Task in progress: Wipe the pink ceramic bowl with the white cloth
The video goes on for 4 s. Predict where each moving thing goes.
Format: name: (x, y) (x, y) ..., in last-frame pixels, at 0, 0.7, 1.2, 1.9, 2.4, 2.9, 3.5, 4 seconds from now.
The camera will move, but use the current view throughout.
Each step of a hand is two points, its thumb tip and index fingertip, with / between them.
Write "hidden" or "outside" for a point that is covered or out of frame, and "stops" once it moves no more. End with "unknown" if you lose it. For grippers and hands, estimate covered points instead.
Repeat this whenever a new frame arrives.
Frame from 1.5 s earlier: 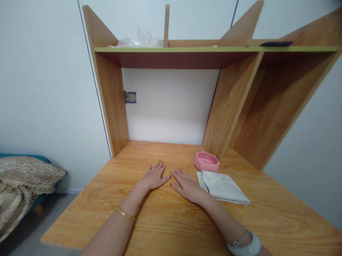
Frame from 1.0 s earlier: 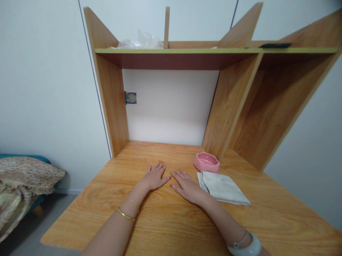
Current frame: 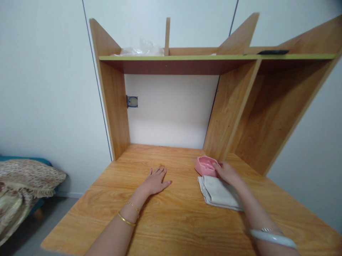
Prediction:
pink ceramic bowl: (207, 166) (206, 166) (191, 163) (169, 168) (169, 169) (166, 165) (143, 151) (128, 162)
right hand: (213, 162)/(215, 166) (216, 167)/(215, 174) (202, 164)/(198, 161) (180, 169)/(176, 164) (179, 170)/(176, 165) (177, 165)/(174, 160) (151, 150)/(149, 151) (135, 160)/(135, 163)

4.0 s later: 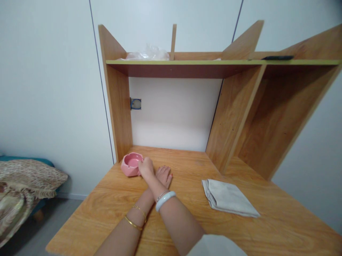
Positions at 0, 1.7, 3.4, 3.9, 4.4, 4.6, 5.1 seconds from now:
folded white cloth: (229, 197) (229, 197) (128, 190) (127, 183) (125, 186) stops
left hand: (171, 175)/(173, 172) (175, 181)/(175, 174) (195, 213)/(193, 216) (191, 207)/(190, 212) (182, 189)/(184, 187) (173, 180)/(175, 176) (172, 178)/(166, 169)
right hand: (139, 162)/(139, 165) (173, 180)/(169, 173) (116, 204)/(115, 203) (114, 191)/(114, 190) (158, 169)/(158, 163) (180, 171)/(180, 165) (183, 181)/(187, 173)

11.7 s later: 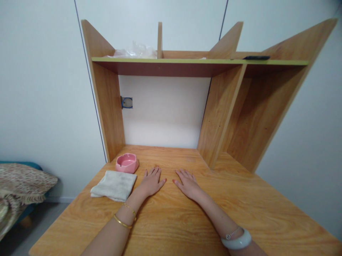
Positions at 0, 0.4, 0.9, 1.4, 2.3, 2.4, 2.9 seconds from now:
pink ceramic bowl: (127, 164) (127, 164) (127, 164) (127, 164) (129, 162) (130, 161) (155, 163)
left hand: (166, 179)/(160, 170) (165, 180)/(161, 170) (166, 180)/(161, 170) (142, 162)/(138, 153) (136, 159)/(122, 149) (136, 158)/(123, 148) (161, 169)/(153, 147)

